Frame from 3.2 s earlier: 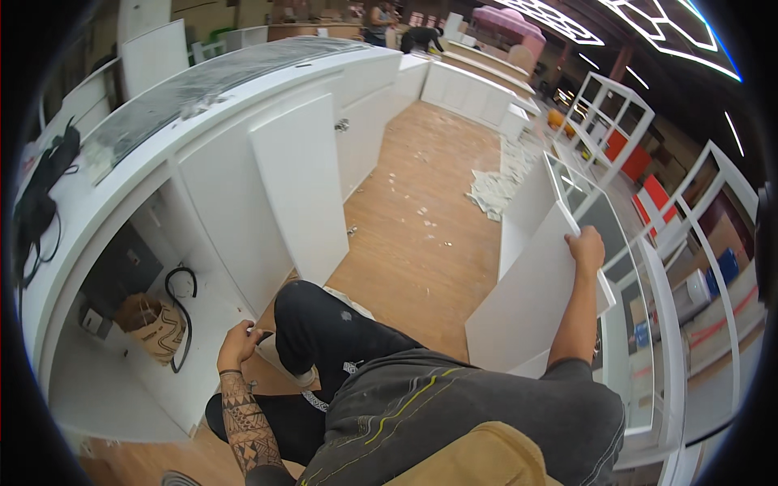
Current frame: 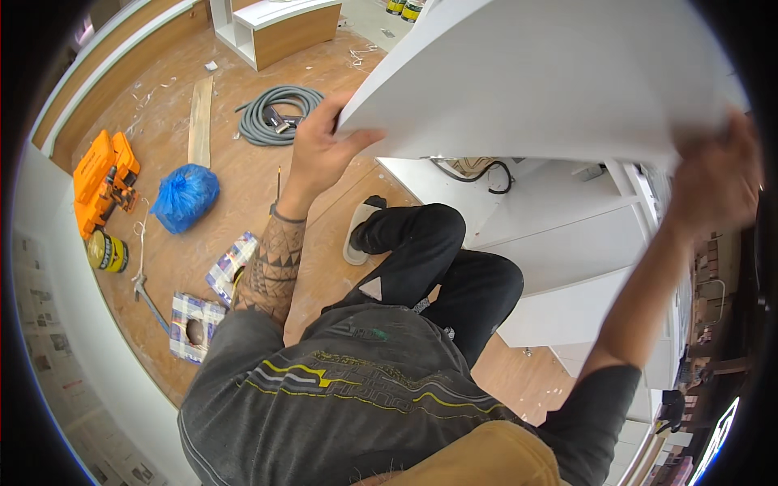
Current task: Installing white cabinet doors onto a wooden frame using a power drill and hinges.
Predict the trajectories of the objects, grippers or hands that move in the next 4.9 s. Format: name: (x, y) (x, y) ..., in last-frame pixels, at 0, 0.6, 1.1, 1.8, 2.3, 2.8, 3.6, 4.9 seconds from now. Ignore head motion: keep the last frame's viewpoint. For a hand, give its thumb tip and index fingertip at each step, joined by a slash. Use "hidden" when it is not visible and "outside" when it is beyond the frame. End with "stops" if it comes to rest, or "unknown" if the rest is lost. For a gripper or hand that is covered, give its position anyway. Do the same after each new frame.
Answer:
white cabinet door with hinges: (535, 85) (365, 113) (354, 112) (374, 118) (391, 96) (389, 104) (397, 132) (438, 142)
yellow and black power drill: hidden (291, 219) (291, 219) (291, 219) (291, 219) (280, 232) (245, 230) (646, 267)
left hand: (383, 137)/(372, 99) (338, 168)/(330, 161) (327, 162)/(320, 158) (331, 146)/(325, 134) (231, 213)/(225, 208) (296, 253)/(279, 247) (220, 214)/(225, 218) (324, 215)/(369, 172)
right hand: (693, 92)/(689, 75) (385, 44)/(411, 59) (362, 43)/(387, 57) (385, 40)/(410, 62) (472, 78)/(483, 75) (480, 102)/(490, 103) (454, 143)/(467, 137) (500, 232)/(490, 219)

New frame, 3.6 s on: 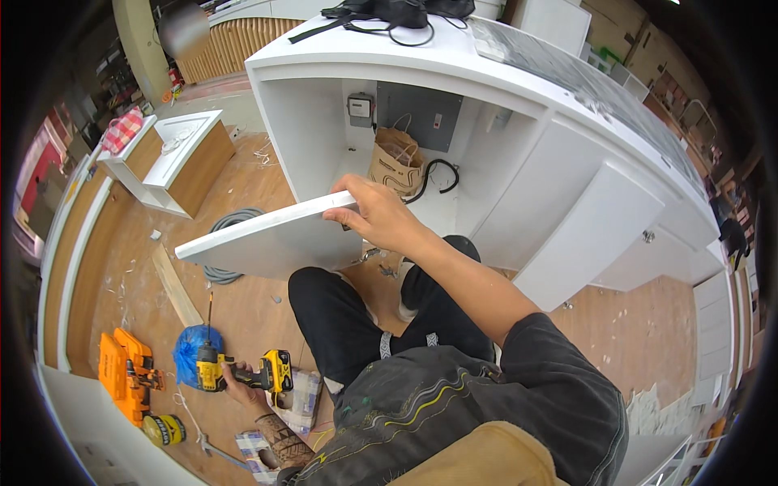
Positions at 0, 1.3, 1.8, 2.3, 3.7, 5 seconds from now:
white cabinet door with hinges: (280, 241) (319, 221) (324, 214) (321, 210) (355, 202) (357, 188)
yellow and black power drill: (237, 371) (391, 323) (490, 242) (482, 231) (414, 274) (391, 279)
left hand: (222, 362)/(230, 361) (245, 357)/(244, 318) (343, 309)/(325, 275) (338, 306)/(319, 272) (413, 288)/(390, 289) (396, 282)/(387, 290)
right hand: (328, 215)/(342, 197) (434, 250)/(421, 243) (428, 246)/(418, 236) (426, 245)/(416, 237) (361, 175)/(354, 153) (364, 144)/(361, 131)

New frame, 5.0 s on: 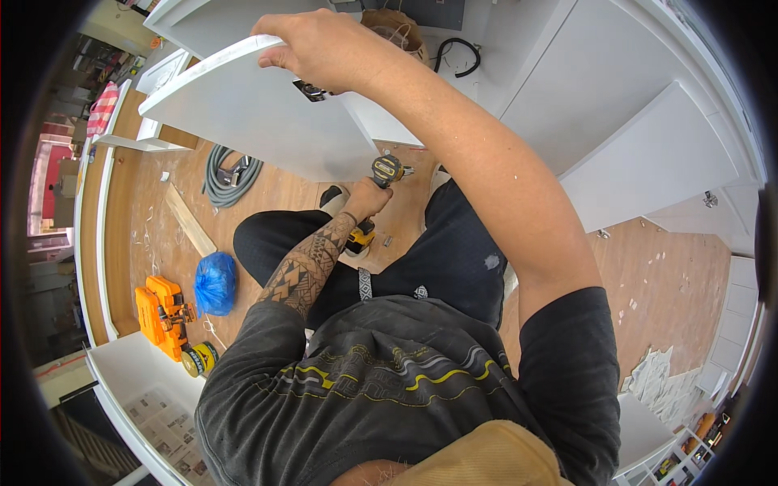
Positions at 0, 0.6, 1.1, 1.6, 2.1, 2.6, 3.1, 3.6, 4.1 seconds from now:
white cabinet door with hinges: (267, 115) (266, 116) (260, 120) (261, 116) (236, 120) (256, 134) (267, 144) (211, 144) (213, 141)
yellow and black power drill: (377, 192) (379, 189) (391, 219) (414, 215) (402, 219) stops
left hand: (390, 191)/(381, 201) (390, 188)/(384, 199) (397, 234)/(388, 240) (412, 233)/(411, 207) (400, 228)/(404, 203) (226, 120)/(218, 95) (203, 144)/(191, 114) (157, 147)/(140, 149) (155, 145)/(137, 147)
right hand: (258, 59)/(262, 41) (266, 54)/(266, 38) (263, 61)/(262, 40) (276, 46)/(279, 26) (275, 38)/(277, 24) (278, 66)/(278, 46) (297, 89)/(302, 34) (393, 166)/(394, 162) (381, 171)/(385, 166)

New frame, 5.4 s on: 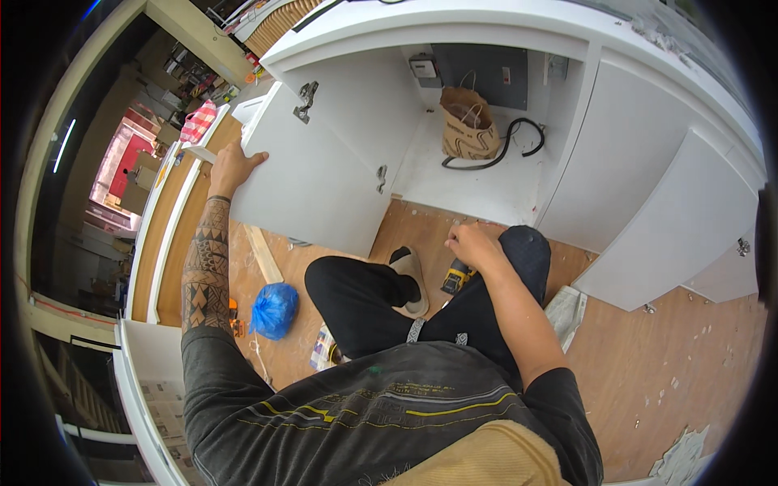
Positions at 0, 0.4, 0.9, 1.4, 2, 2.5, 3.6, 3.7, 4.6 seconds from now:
white cabinet door with hinges: (314, 176) (308, 176) (308, 182) (302, 192) (293, 186) (293, 194) (275, 197) (276, 194) (281, 187)
small clear screw packet: hidden hidden hidden (635, 7) (342, 128) (291, 120) (349, 137) (349, 126) outside
left hand: (265, 154)/(244, 148) (257, 148)/(239, 132) (262, 137)/(246, 108) (278, 131)/(269, 103) (275, 118)/(282, 117) (280, 123)/(285, 119) (258, 128)/(263, 134) (249, 131)/(256, 137) (263, 123)/(266, 133)
right hand: (451, 244)/(455, 241) (454, 210)/(455, 208) (667, 43)/(679, 31) (628, 6)/(633, 7) (339, 127)/(344, 120) (283, 122)/(299, 106) (356, 131)/(363, 124) (350, 121)/(358, 113) outside

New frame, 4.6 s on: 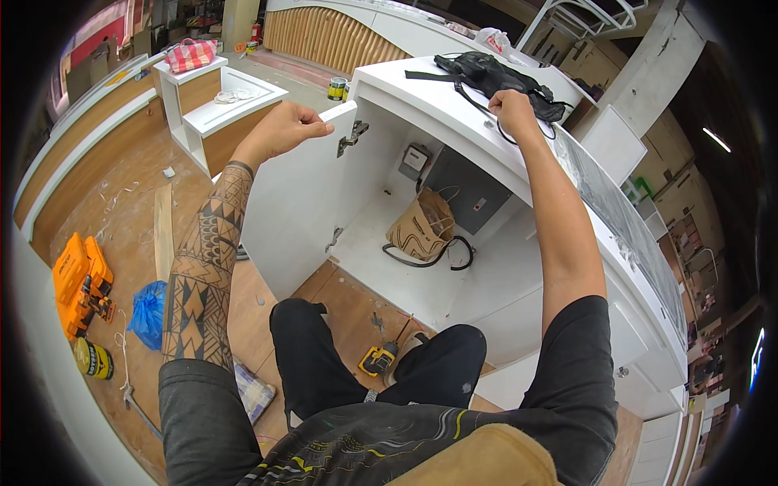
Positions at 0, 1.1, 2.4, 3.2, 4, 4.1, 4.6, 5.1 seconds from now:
white cabinet door with hinges: (295, 204) (296, 203) (292, 207) (307, 197) (314, 200) (303, 201) (303, 198) (315, 197)
left hand: (331, 129)/(315, 137) (331, 126)/(317, 133) (325, 125)/(312, 133) (307, 119)/(295, 127) (301, 116)/(292, 124) (288, 113)/(279, 123) (313, 124)/(302, 135) (315, 119)/(304, 131)
right hand: (495, 109)/(491, 106) (496, 115)/(495, 112) (492, 110)/(488, 108) (617, 240)/(616, 237) (599, 215)/(600, 211) (573, 186)/(573, 180) (479, 119)/(482, 119) (627, 234)/(636, 229)

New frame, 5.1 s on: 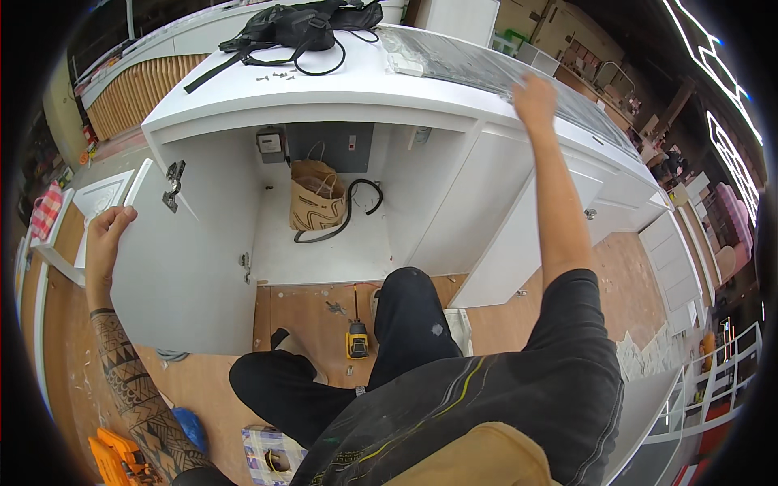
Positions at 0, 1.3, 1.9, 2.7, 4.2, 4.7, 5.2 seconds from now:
white cabinet door with hinges: (180, 270) (173, 288) (176, 295) (173, 291) stops
small clear screw packet: hidden (171, 202) (151, 215) (216, 150) (292, 67) stops
left hand: (129, 208)/(132, 222) (150, 202)/(150, 204) (146, 207)/(147, 213) (144, 207)/(143, 215) (141, 201)/(138, 191) stops
right hand: (515, 85)/(523, 76) (164, 208)/(170, 194) (151, 207)/(154, 207) (213, 137)/(218, 132) (292, 56)/(291, 62) (288, 61)/(282, 62) (289, 65)/(285, 65)

